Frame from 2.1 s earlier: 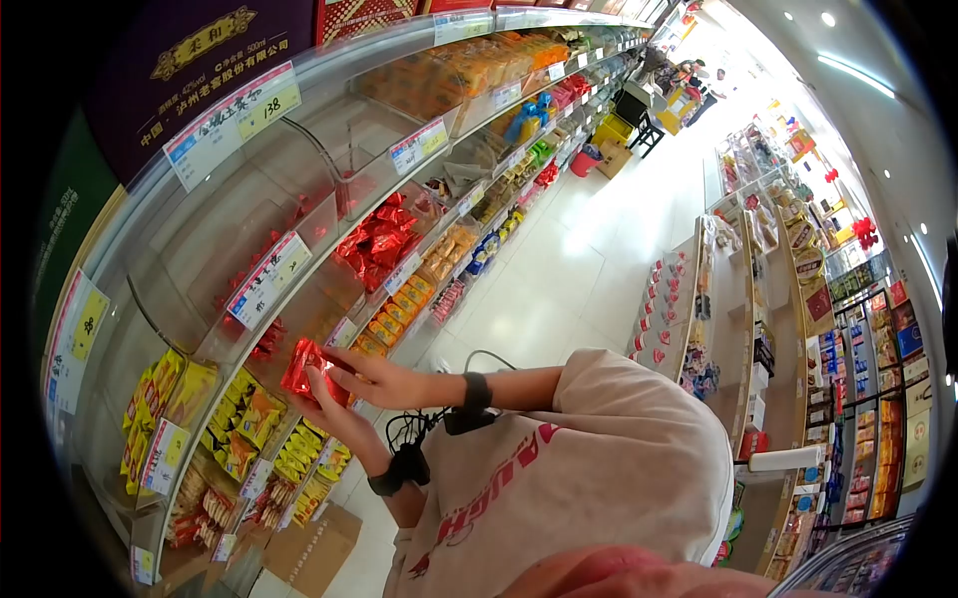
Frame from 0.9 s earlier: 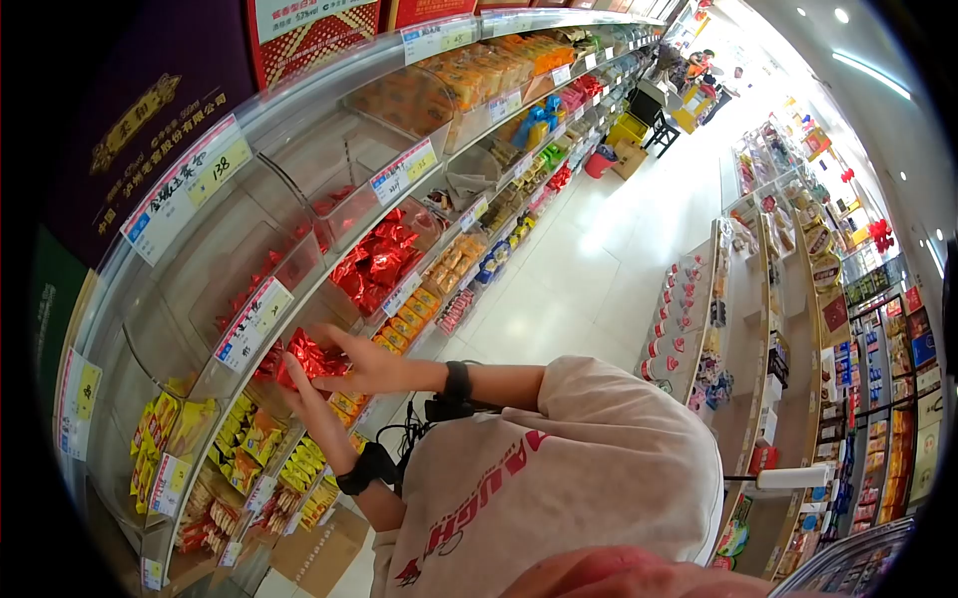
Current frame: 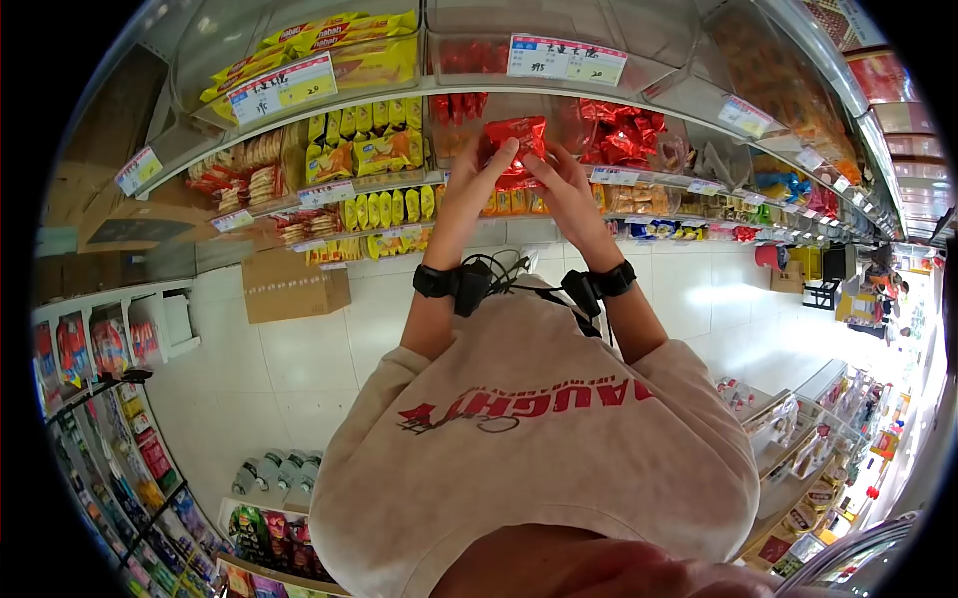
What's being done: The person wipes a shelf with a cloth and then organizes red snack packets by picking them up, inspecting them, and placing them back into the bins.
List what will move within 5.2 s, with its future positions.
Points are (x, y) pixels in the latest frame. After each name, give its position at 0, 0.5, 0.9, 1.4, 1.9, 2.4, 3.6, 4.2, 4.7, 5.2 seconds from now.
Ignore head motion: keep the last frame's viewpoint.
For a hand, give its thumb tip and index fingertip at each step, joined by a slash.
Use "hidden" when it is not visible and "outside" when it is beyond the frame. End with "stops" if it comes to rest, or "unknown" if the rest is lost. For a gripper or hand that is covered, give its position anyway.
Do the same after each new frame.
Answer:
stack of red foil snack packets: (515, 148) (509, 100) (502, 95) (496, 96) (489, 102) (480, 104) (494, 100) (496, 105) stops
left hand: (514, 140)/(516, 131) (501, 109)/(492, 101) (502, 122)/(495, 94) (504, 123)/(489, 95) (502, 122)/(496, 114) (511, 127)/(505, 119) (523, 119)/(542, 95) (527, 123)/(532, 97) stops
right hand: (535, 157)/(530, 140) (516, 110)/(534, 88) (505, 111)/(523, 112) (501, 107)/(505, 92) (501, 90)/(514, 75) (505, 111)/(512, 88) (521, 122)/(529, 103) (619, 149)/(608, 133) (615, 141)/(633, 136) (613, 141)/(633, 137)

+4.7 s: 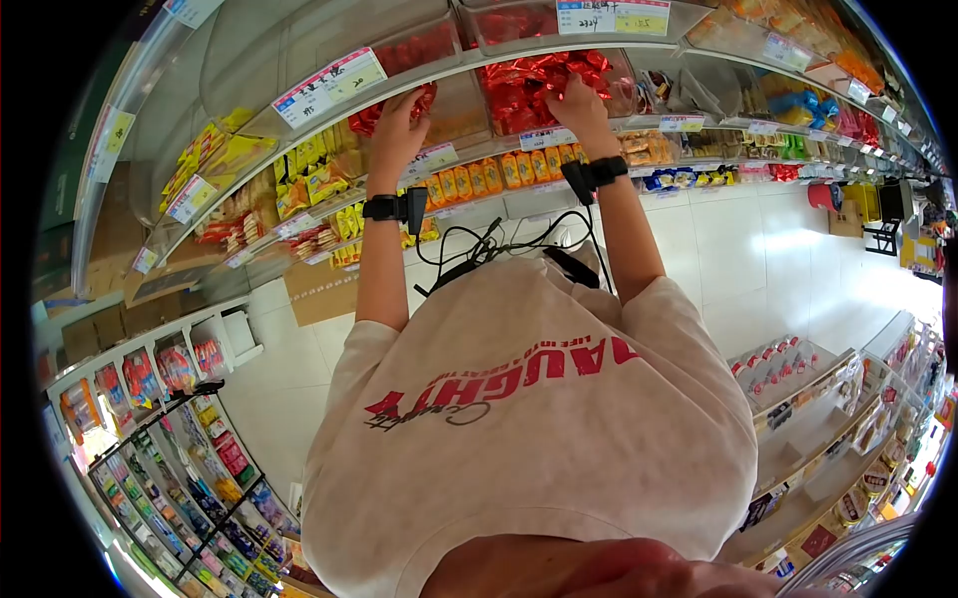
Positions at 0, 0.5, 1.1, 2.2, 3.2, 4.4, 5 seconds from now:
bunch of red foil snack packets: (566, 78) (560, 79) (553, 85) (535, 78) (545, 101) (427, 145) (498, 119)
left hand: (425, 113)/(422, 88) (426, 114)/(422, 89) (425, 114)/(422, 88) (418, 111)/(424, 85) (513, 101)/(518, 102) (425, 133)/(423, 122) (486, 110)/(486, 89)
right hand: (546, 97)/(573, 85) (537, 100)/(567, 87) (534, 107)/(557, 83) (521, 86)/(533, 80) (569, 118)/(569, 101) (500, 71)/(518, 46) (531, 144)/(533, 102)

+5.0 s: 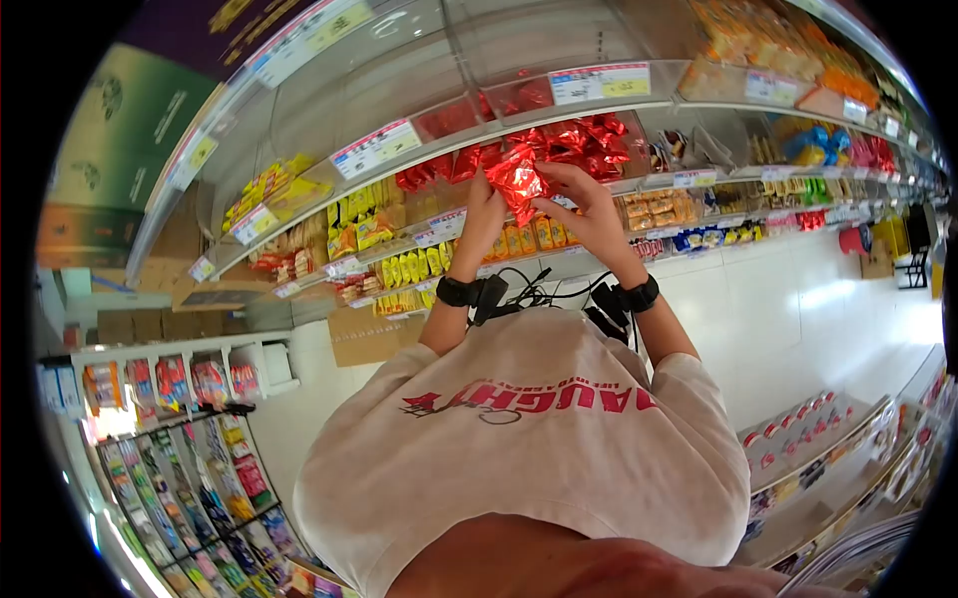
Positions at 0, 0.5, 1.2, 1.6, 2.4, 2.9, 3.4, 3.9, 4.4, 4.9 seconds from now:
bunch of red foil snack packets: (516, 181) (553, 162) (483, 189) (475, 194) (433, 208) (392, 233) (392, 230) (434, 192) (499, 177) (474, 183)
left hand: (508, 173)/(508, 154) (566, 160)/(551, 145) (499, 186)/(488, 172) (485, 189)/(475, 179) (427, 213)/(430, 198) (360, 234)/(391, 213) (385, 219)/(396, 206) (414, 180)/(428, 177) (455, 172)/(468, 161) (487, 182)/(484, 185)
right hand: (542, 202)/(543, 165) (575, 194)/(582, 164) (572, 122)/(572, 104) (548, 161)/(540, 132) (447, 223)/(441, 193) (397, 246)/(394, 219) (397, 242)/(406, 202) (431, 199)/(451, 184) (490, 190)/(527, 167) (461, 205)/(488, 179)

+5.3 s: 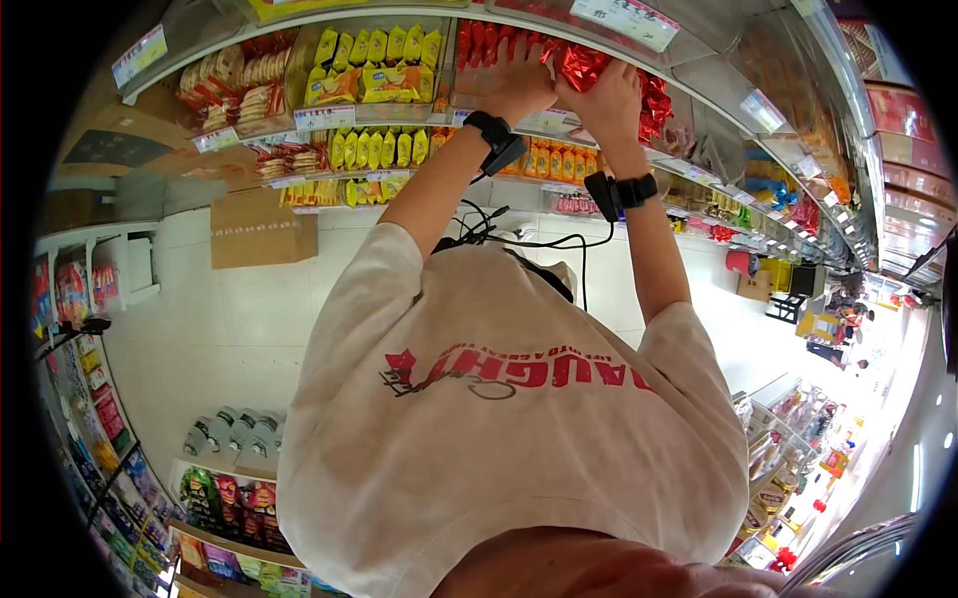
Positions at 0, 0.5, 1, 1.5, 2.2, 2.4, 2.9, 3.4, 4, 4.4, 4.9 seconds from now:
bunch of red foil snack packets: (585, 67) (561, 55) (556, 65) (558, 66) (552, 58) (553, 59) (553, 61) (553, 59) (558, 53) stops
left hand: (552, 80)/(542, 65) (541, 77)/(535, 67) (532, 74)/(549, 47) (535, 65)/(538, 46) (533, 67)/(540, 50) (534, 68)/(542, 53) (536, 74)/(540, 61) (542, 74)/(538, 57) (539, 73)/(541, 67) (551, 80)/(552, 74) (549, 81)/(544, 82)
right hand: (557, 82)/(616, 54) (544, 75)/(581, 37) (540, 98)/(562, 37) (552, 88)/(554, 40) (557, 56)/(559, 47) (549, 55)/(558, 44) (544, 79)/(554, 58) (548, 78)/(551, 64) (557, 76)/(557, 79) (570, 59)/(564, 29) (560, 56)/(561, 17)

